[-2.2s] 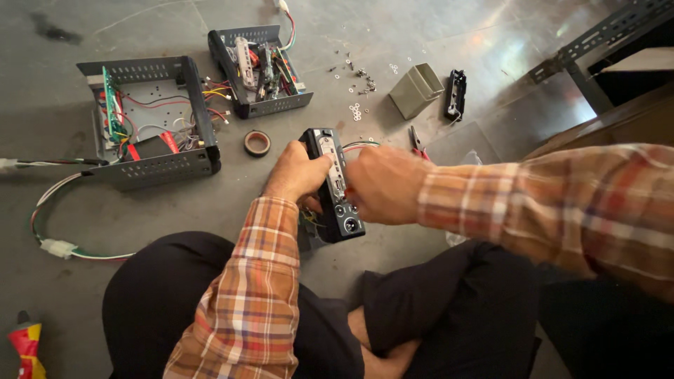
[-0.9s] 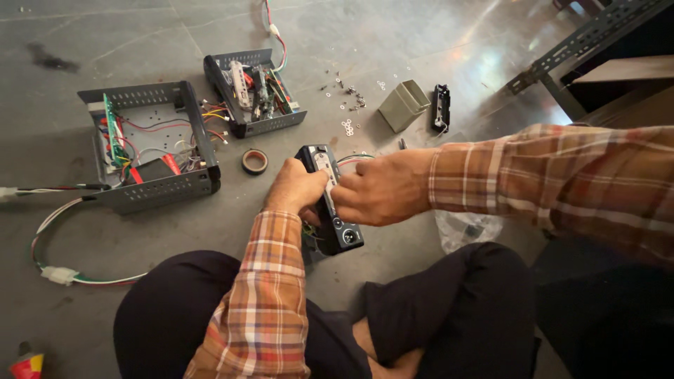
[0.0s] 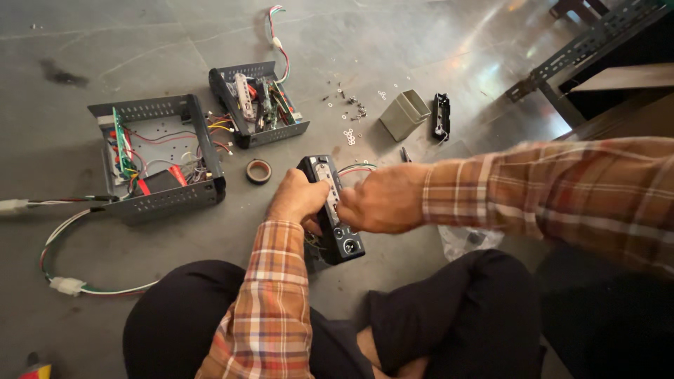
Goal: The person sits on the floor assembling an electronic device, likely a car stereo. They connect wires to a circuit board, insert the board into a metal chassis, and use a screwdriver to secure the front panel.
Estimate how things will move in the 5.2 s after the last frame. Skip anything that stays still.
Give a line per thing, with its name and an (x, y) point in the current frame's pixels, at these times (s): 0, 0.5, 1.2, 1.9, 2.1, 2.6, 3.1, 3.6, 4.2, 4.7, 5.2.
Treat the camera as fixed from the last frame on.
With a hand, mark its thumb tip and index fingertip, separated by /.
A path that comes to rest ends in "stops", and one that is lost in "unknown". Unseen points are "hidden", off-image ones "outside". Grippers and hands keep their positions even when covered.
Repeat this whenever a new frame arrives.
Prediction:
stubby red-handled screwdriver: hidden hidden hidden hidden hidden hidden hidden hidden hidden (346, 215) (397, 157)
left hand: (326, 184)/(325, 192) (326, 184)/(325, 190) (327, 183)/(326, 190) (326, 184)/(321, 192) (327, 183)/(322, 190) (326, 185)/(320, 196) (325, 183)/(321, 192) (324, 185)/(322, 193) (323, 183)/(320, 194) (326, 184)/(324, 189) (337, 182)/(310, 181)
right hand: (362, 216)/(361, 200) (361, 216)/(352, 207) (358, 217)/(353, 208) (358, 218)/(355, 207) (360, 227)/(360, 209) (357, 224)/(354, 213) (333, 209)/(357, 210) (359, 218)/(355, 206) (351, 233)/(352, 220) (351, 230)/(353, 223) (389, 135)/(396, 136)

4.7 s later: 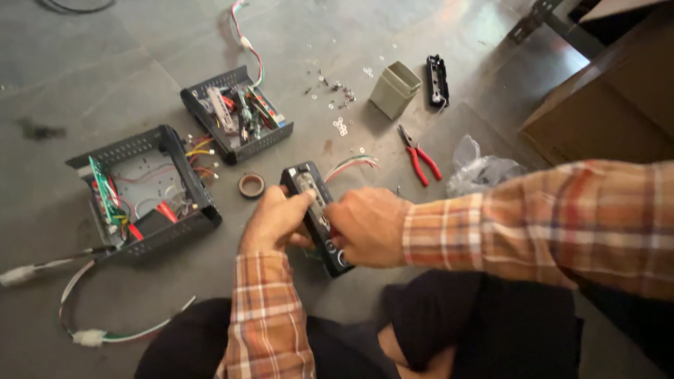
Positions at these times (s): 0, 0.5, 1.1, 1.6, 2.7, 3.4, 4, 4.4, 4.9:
stubby red-handled screwdriver: (333, 226) (387, 142) hidden hidden hidden hidden hidden (369, 164) (363, 157)
small metal screw: hidden hidden hidden (348, 98) (305, 170) (300, 176) (296, 172) hidden hidden
left hand: (312, 192)/(312, 196) (322, 188)/(297, 190) (319, 217)/(292, 202) (317, 219)/(288, 205) (307, 190)/(287, 193) (306, 191)/(286, 200) (305, 189)/(284, 198) (308, 180)/(286, 187) (298, 173)/(285, 195)
right hand: (341, 242)/(342, 232) (375, 121)/(382, 120) (356, 94)/(352, 89) (354, 97)/(353, 95) (318, 177)/(310, 162) (322, 184)/(304, 168) (312, 178)/(298, 164) (359, 177)/(348, 152) (360, 171)/(363, 133)

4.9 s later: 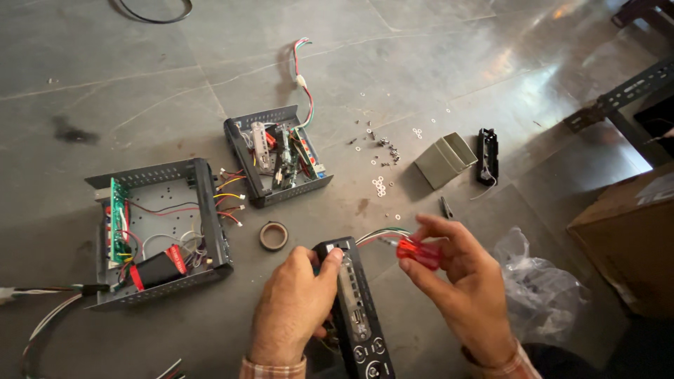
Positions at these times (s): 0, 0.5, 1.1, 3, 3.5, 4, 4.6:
stubby red-handled screwdriver: (415, 252) (388, 236) (372, 238) hidden hidden hidden (341, 233)
right hand: (408, 267)/(420, 224) (389, 251)/(399, 212) (367, 253)/(381, 215) unknown

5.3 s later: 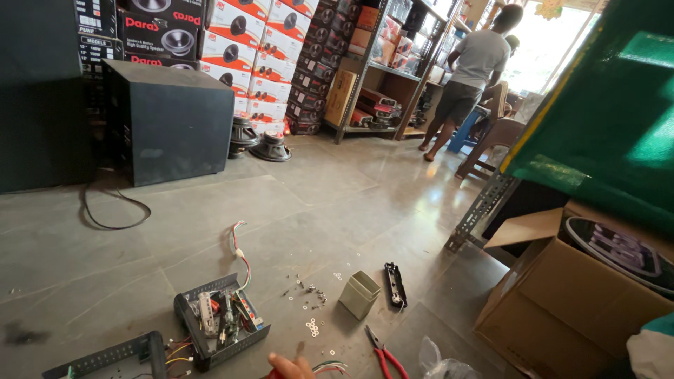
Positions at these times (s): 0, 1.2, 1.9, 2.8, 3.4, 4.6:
left hand: (317, 354)/(297, 368) (266, 378)/outside outside outside outside outside
right hand: (268, 372)/(265, 360) outside/(272, 353) outside/(279, 365) outside outside/(277, 378) outside/(280, 372)

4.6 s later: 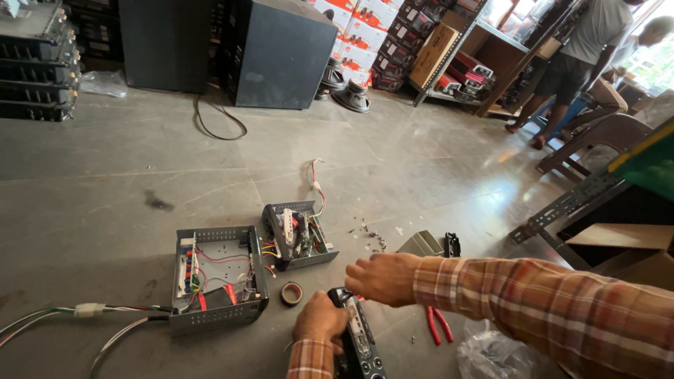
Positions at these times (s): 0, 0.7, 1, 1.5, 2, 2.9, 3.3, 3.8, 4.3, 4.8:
right hand: (364, 298)/(360, 283) (359, 304)/(348, 294) (346, 292)/(359, 290) (361, 298)/(361, 286) (364, 297)/(354, 287) (361, 309)/(354, 293) (350, 307)/(354, 296) (348, 304)/(357, 295) (348, 306)/(354, 295) (339, 301)/(352, 294)

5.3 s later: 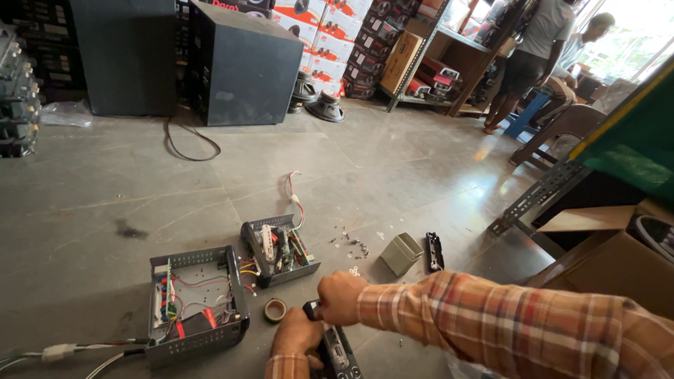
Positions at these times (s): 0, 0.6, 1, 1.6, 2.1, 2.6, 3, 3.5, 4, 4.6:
black car stereo with silver front panel: (335, 348) (329, 333) (329, 330) (329, 335) (343, 345) (343, 348) (343, 349) (342, 348) (340, 350) (336, 349)
stubby red-handled screwdriver: hidden hidden hidden hidden (385, 328) (366, 352) (365, 357) hidden hidden hidden
left hand: (320, 325)/(320, 331) (326, 322)/(307, 321) (326, 319)/(304, 318) (328, 322)/(306, 320) (337, 312)/(326, 322) (334, 316)/(325, 322) (335, 316)/(324, 322) (332, 315)/(324, 321) (329, 317)/(323, 324) (330, 315)/(319, 320)
right hand: (316, 316)/(330, 309) (555, 106)/(553, 117) outside (610, 100)/(604, 105) (381, 341)/(381, 320) (367, 365)/(365, 347) (364, 364)/(363, 354) (368, 357)/(359, 355) (370, 360)/(361, 349) (371, 363)/(359, 352)

